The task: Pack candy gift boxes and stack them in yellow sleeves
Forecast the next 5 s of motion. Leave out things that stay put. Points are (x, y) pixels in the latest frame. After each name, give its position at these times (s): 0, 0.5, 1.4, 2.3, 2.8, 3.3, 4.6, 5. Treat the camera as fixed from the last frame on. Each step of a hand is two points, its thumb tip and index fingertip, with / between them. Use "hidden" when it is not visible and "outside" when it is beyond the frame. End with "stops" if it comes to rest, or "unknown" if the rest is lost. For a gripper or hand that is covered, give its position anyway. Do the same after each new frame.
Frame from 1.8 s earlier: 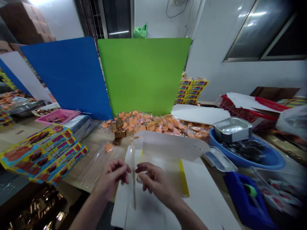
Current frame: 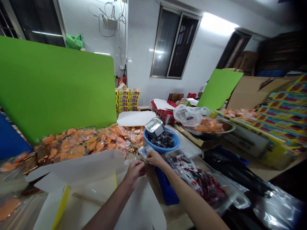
small foil tray: (146, 153) (145, 155) (156, 171) (151, 180) (149, 186) (150, 197) (150, 212) (111, 213)
black wrapped candy: hidden hidden hidden hidden (148, 186) (149, 200) (146, 222) (106, 228)
red and white sachet: hidden hidden hidden hidden hidden hidden (145, 197) (110, 202)
left hand: (147, 163)/(146, 166) (142, 153)/(144, 154) (150, 164)/(153, 167) unknown
right hand: (148, 159)/(148, 162) (150, 150)/(150, 153) (168, 140)/(165, 142) (156, 136)/(157, 138) (159, 159)/(157, 159) (186, 166)/(185, 166) (197, 170)/(197, 172) (119, 202)/(124, 191)

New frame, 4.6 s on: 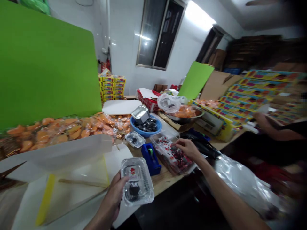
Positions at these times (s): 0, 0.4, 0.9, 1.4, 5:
small foil tray: (137, 181) (102, 188) (72, 191) (74, 188) (72, 191)
black wrapped candy: (134, 189) (97, 200) (69, 201) (70, 198) hidden
red and white sachet: (133, 171) (100, 180) (71, 186) (74, 183) hidden
wrapped orange candy: hidden outside outside outside (76, 184)
left hand: (131, 175)/(132, 168) (88, 186)/(95, 173) outside outside (75, 208)/(84, 182)
right hand: (175, 146)/(174, 148) (109, 178)/(113, 170) (82, 184)/(85, 183) (87, 185)/(86, 181) (129, 120)/(132, 117)

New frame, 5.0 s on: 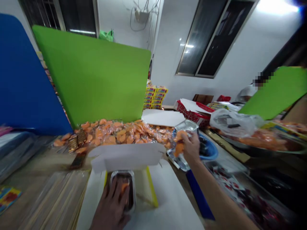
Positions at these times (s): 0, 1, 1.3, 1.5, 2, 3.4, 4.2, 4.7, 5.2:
yellow printed candy box: (132, 182) (132, 182) (132, 182) (131, 188) (130, 191) (130, 180) stops
wrapped orange candy: (124, 187) (123, 193) (123, 194) (121, 205) (121, 205) hidden hidden hidden hidden
clear packet of orange candy: (179, 144) (139, 192) (141, 200) (144, 206) (144, 206) hidden hidden hidden hidden
left hand: (121, 212)/(130, 188) (122, 217)/(127, 190) (124, 220)/(130, 190) (112, 199)/(105, 179) (104, 195)/(109, 179) (117, 181)/(115, 171) (109, 181)/(109, 166) (105, 178)/(113, 177) (111, 194)/(119, 180)
right hand: (181, 135)/(184, 133) (144, 179)/(138, 171) (137, 192)/(131, 190) (158, 167)/(158, 163) (154, 187)/(148, 178) (160, 174)/(158, 170) (155, 186)/(151, 174) (154, 186)/(151, 174) (152, 184)/(141, 164)

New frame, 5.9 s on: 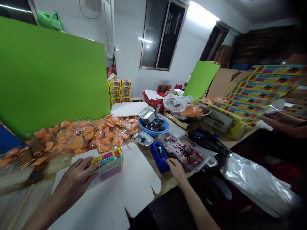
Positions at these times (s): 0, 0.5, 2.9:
right hand: (167, 161)/(167, 163) (170, 168)/(168, 172) (105, 203)/(109, 203)

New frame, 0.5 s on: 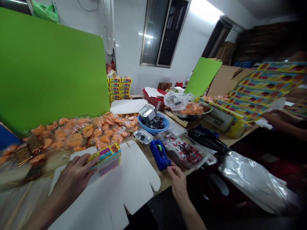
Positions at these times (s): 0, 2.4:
right hand: (168, 166)/(167, 169) (104, 200)/(108, 200)

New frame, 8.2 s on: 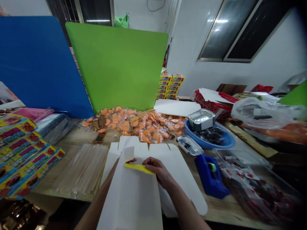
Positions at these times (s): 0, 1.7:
white carton blank with yellow edges: (133, 192) (145, 162)
right hand: (145, 165)/(145, 166) (161, 166)/(162, 168)

